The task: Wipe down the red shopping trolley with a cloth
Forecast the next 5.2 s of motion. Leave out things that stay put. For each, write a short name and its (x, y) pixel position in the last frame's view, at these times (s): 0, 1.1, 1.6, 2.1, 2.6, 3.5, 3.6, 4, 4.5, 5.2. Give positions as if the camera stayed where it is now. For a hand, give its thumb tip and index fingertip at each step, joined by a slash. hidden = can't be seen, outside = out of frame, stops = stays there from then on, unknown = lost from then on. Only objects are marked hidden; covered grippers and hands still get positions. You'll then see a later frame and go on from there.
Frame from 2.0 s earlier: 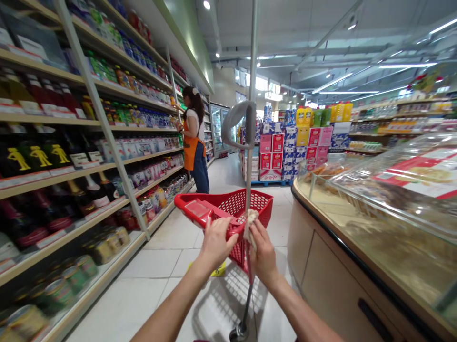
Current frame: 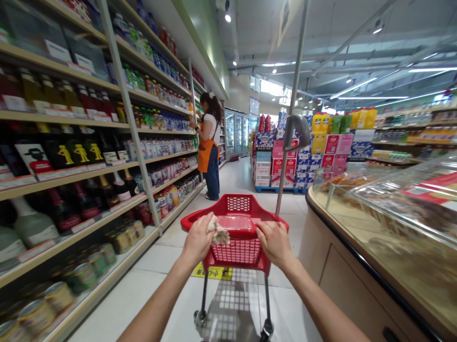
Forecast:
small off-white cloth: (218, 231) (200, 217) (248, 225) (279, 234) (261, 233) (218, 219) (206, 218) (194, 217) (193, 212) (240, 220)
left hand: (218, 230)/(220, 215) (203, 221)/(206, 210) (239, 227)/(244, 217) (271, 234)/(272, 227) (256, 235)/(258, 223) (224, 224)/(225, 213) (215, 221)/(216, 211) (203, 221)/(204, 210) (198, 215)/(197, 207) (242, 222)/(243, 218)
right hand: (259, 228)/(255, 224) (267, 236)/(263, 230) (272, 235)/(266, 228) (290, 227)/(285, 214) (282, 225)/(279, 212) (266, 231)/(263, 218) (263, 232)/(259, 222) (261, 237)/(256, 230) (261, 238)/(256, 231) (269, 238)/(263, 231)

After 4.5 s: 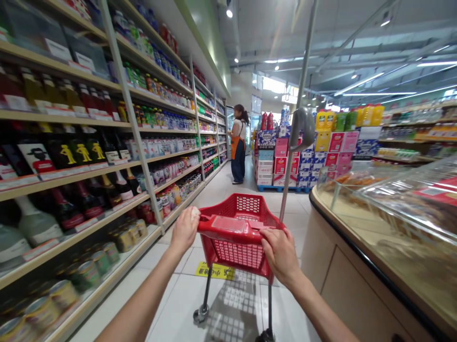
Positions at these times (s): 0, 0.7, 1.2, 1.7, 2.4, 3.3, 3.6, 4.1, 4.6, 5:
small off-white cloth: (195, 212) (243, 221) hidden hidden (243, 223) (237, 221) (235, 220) (237, 222) (239, 224) (240, 225)
left hand: (200, 216)/(199, 207) (245, 223)/(246, 219) (253, 226)/(252, 218) (246, 220)/(247, 219) (240, 228)/(242, 221) (224, 219)/(225, 214) (235, 223)/(236, 216) (255, 225)/(255, 221) (250, 221)/(250, 215) (232, 214)/(234, 206)
right hand: (265, 240)/(260, 232) (274, 241)/(267, 233) (287, 232)/(285, 216) (288, 234)/(288, 216) (274, 238)/(270, 224) (275, 241)/(270, 228) (275, 241)/(270, 227) (283, 238)/(282, 219) (283, 237)/(283, 219) (239, 232)/(238, 225)

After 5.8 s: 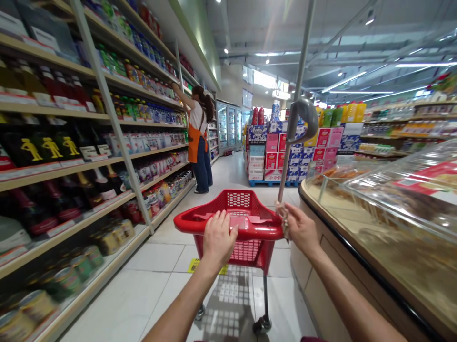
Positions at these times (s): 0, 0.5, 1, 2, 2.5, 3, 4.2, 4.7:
small off-white cloth: (283, 219) (286, 222) (284, 217) (268, 227) (288, 228) (285, 228) (261, 222) (264, 227)
left hand: (235, 225)/(230, 215) (247, 232)/(245, 219) (247, 233)/(245, 220) (249, 235)/(247, 220) (247, 235)/(246, 220) (247, 236)/(244, 220) (228, 242)/(228, 221) (225, 244)/(227, 222)
right hand: (289, 217)/(283, 210) (284, 224)/(278, 221) (283, 221)/(277, 216) (276, 225)/(270, 216) (287, 222)/(281, 214) (284, 220)/(277, 212) (259, 219)/(254, 214) (261, 219)/(256, 212)

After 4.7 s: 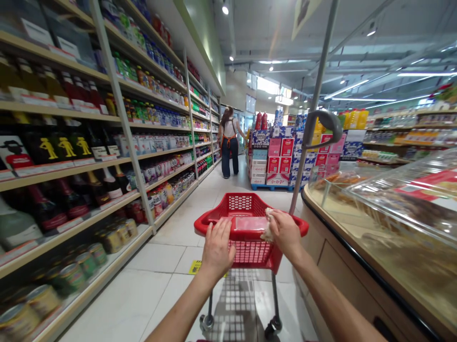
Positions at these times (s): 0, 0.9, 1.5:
small off-white cloth: (268, 227) (264, 222) (248, 222)
left hand: (230, 243)/(232, 222) (235, 246)/(237, 223) (246, 233)/(247, 218)
right hand: (265, 219)/(260, 213) (261, 219)/(256, 212) (275, 217)/(276, 204)

